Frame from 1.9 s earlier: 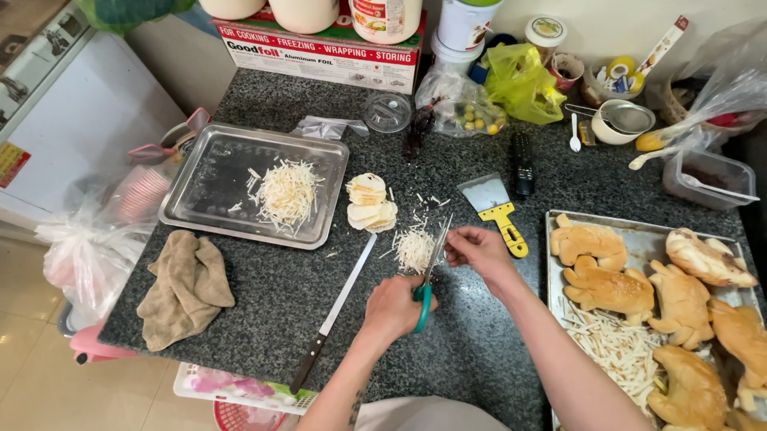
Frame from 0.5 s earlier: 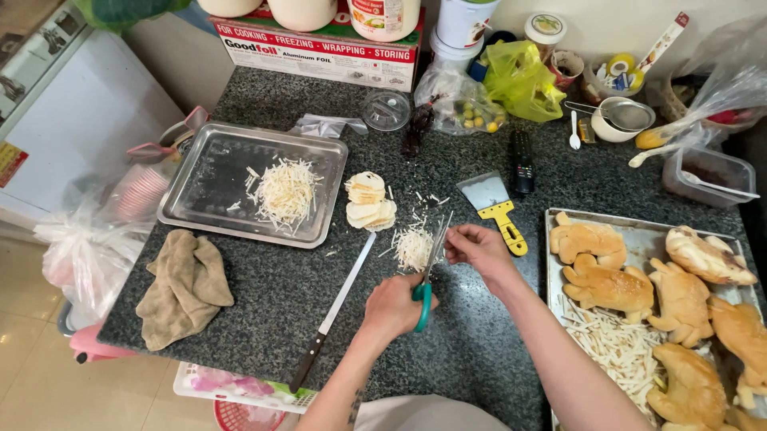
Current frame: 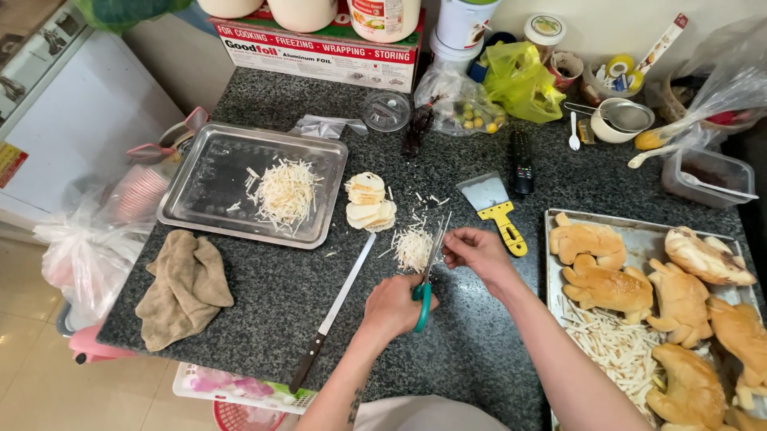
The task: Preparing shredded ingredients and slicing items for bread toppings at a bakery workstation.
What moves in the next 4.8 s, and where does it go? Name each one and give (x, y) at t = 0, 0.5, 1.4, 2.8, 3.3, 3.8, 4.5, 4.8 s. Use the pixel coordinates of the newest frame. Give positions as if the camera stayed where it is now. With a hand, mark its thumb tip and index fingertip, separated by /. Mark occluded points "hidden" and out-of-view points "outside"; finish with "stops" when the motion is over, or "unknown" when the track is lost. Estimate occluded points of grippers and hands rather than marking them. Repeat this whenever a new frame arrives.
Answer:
left hand: (435, 303)/(427, 304) (436, 300)/(432, 297) (435, 302)/(427, 302) (435, 303)/(431, 300) (436, 301)/(433, 289) (436, 302)/(429, 301) (434, 303)/(429, 299) (435, 305)/(432, 294)

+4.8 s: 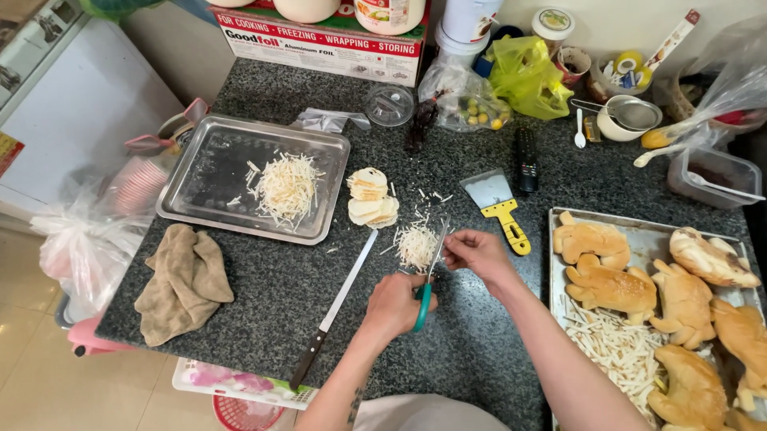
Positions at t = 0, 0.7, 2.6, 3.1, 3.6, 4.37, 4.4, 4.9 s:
green-handled scissors: (429, 275) (315, 308) (264, 308) stops
small stack of white bread slices: hidden (366, 180) (366, 180) (366, 180) (372, 181) (371, 168) (372, 167) (447, 226)
left hand: (436, 302)/(434, 291) (305, 329)/(298, 303) (463, 253)/(454, 228) (414, 230)/(406, 212) (378, 182)/(368, 169) (380, 162)/(377, 157) (381, 162)/(378, 152) (453, 264)/(460, 246)
right hand: (446, 240)/(445, 243) (439, 244)/(437, 241) outside/(587, 411) unknown

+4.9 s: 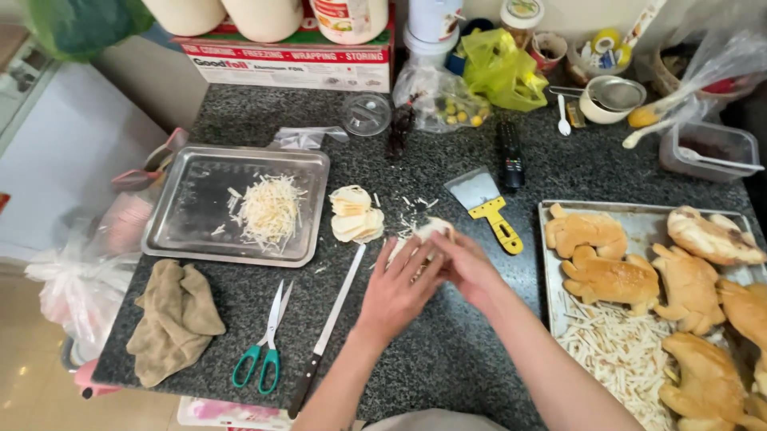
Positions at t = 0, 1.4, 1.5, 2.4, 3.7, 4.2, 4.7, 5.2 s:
long bread knife with dark handle: (330, 324) (330, 324) (330, 324) (326, 320) (424, 334) (426, 326) (414, 356) (423, 333)
small stack of white bread slices: (433, 231) (436, 250) (446, 256) (464, 292) (453, 285) stops
left hand: (438, 272)/(442, 254) (256, 374)/(262, 338) (260, 362)/(265, 332) (336, 376)/(321, 357) (414, 365)/(405, 371) (409, 362)/(401, 369) (401, 395)/(390, 402) (413, 366)/(403, 373)
right hand: (437, 230)/(433, 235) (439, 250)/(438, 242) (451, 250)/(447, 246) (459, 306)/(465, 279) (448, 287)/(449, 275) stops

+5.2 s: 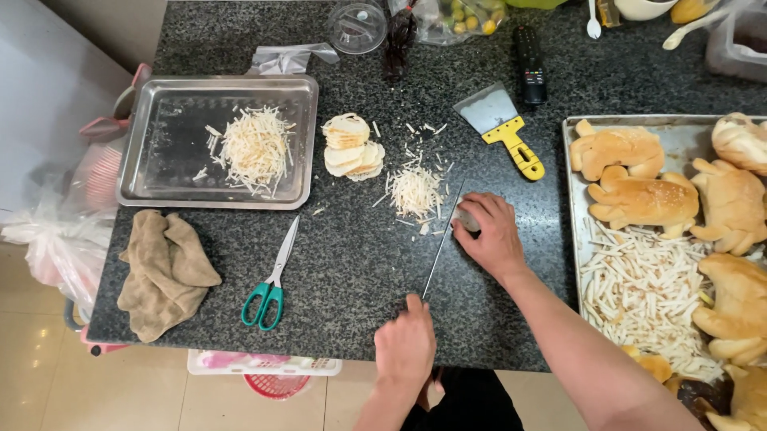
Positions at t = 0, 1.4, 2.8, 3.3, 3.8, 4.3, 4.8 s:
long bread knife with dark handle: (431, 273) (430, 283) (435, 274) (430, 288) (426, 301) (437, 271) (437, 267)
left hand: (422, 307)/(412, 314) (418, 316)/(411, 322) (423, 312)/(414, 316) (421, 326)/(410, 329) (413, 347)/(405, 357) (425, 311)/(416, 317) (426, 310)/(416, 314)

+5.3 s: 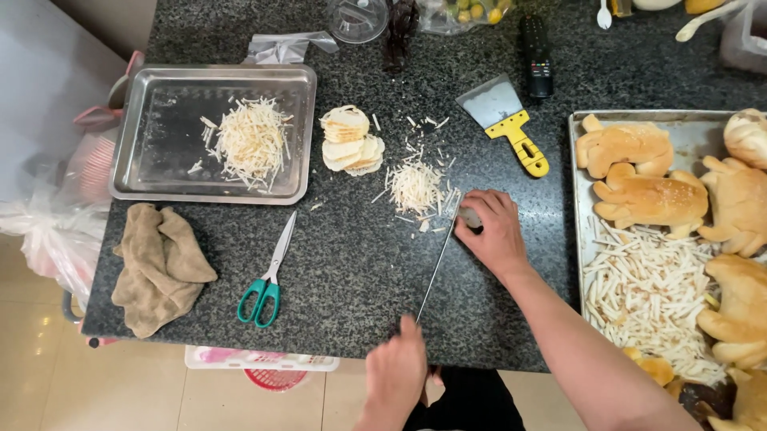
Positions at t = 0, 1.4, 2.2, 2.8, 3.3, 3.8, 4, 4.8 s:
long bread knife with dark handle: (429, 290) (436, 276) (432, 277) (435, 277) (420, 271) (437, 273) stops
left hand: (417, 332)/(406, 332) (425, 318)/(416, 325) (423, 315)/(412, 317) (425, 316)/(414, 317) (413, 307)/(404, 313) (427, 315)/(416, 315) (426, 313)/(415, 312) (421, 315)/(411, 319)

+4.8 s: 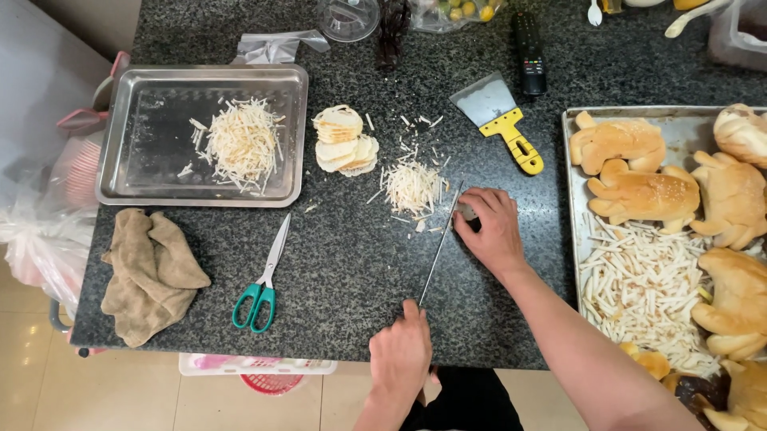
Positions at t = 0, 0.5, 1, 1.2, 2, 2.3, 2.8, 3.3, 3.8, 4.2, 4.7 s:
long bread knife with dark handle: (430, 274) (430, 279) (421, 296) (421, 284) (431, 274) (435, 258) (428, 287) (431, 275) (434, 272) (429, 283) (425, 295)
left hand: (418, 315)/(408, 318) (420, 314)/(408, 313) (408, 343)/(399, 343) (414, 323)/(405, 329) (420, 315)/(411, 320) (423, 299)/(413, 303) (417, 326)/(404, 324) (421, 316)/(410, 319) (423, 311)/(416, 317) (419, 324)/(410, 328) (412, 341)/(401, 343)

